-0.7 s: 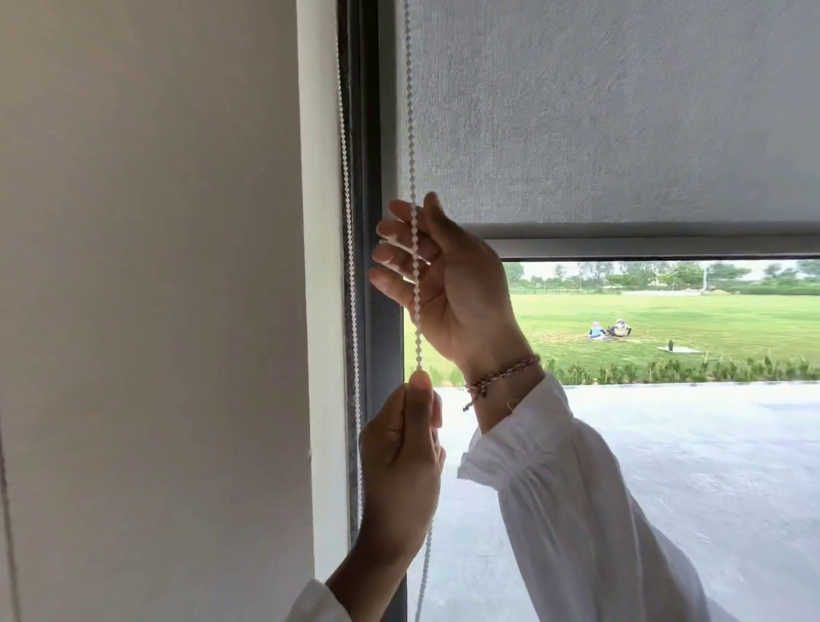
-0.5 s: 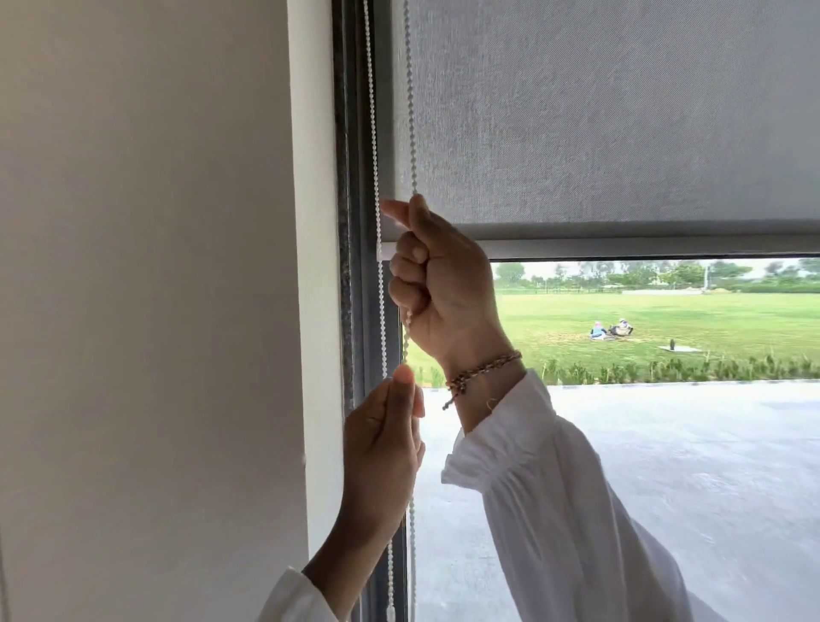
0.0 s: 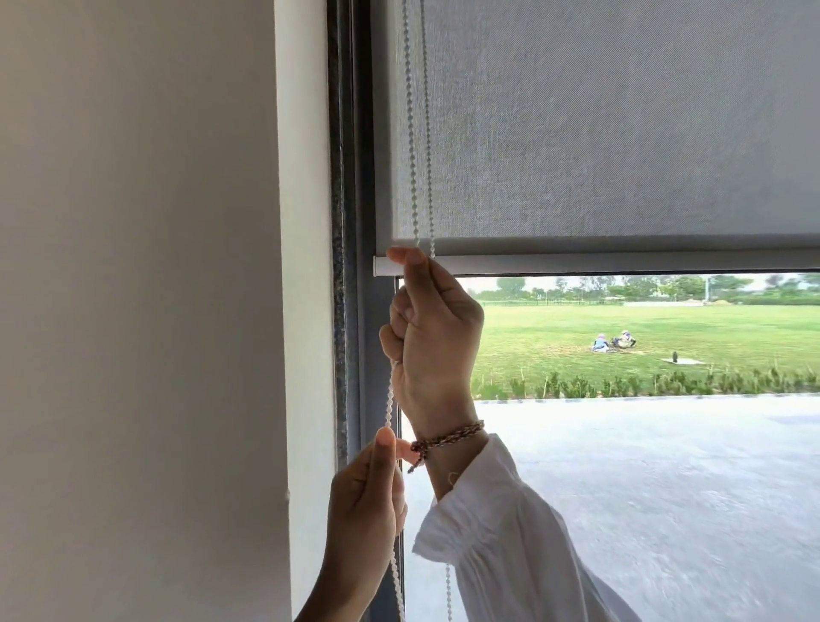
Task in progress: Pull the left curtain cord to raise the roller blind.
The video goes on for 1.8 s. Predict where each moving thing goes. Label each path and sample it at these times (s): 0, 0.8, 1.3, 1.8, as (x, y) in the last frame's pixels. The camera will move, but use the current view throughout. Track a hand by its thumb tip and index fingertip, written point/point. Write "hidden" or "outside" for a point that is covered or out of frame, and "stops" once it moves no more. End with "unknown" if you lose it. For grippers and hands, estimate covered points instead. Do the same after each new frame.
white beaded blind cord: (396, 365) (413, 368) (410, 373) (425, 373)
left hand: (390, 433)/(421, 498) (412, 427)/(441, 479) (407, 430)/(434, 488) (417, 428)/(450, 465)
right hand: (405, 260)/(384, 258) (432, 265)/(414, 269) (426, 274)/(406, 273) (440, 277)/(420, 269)

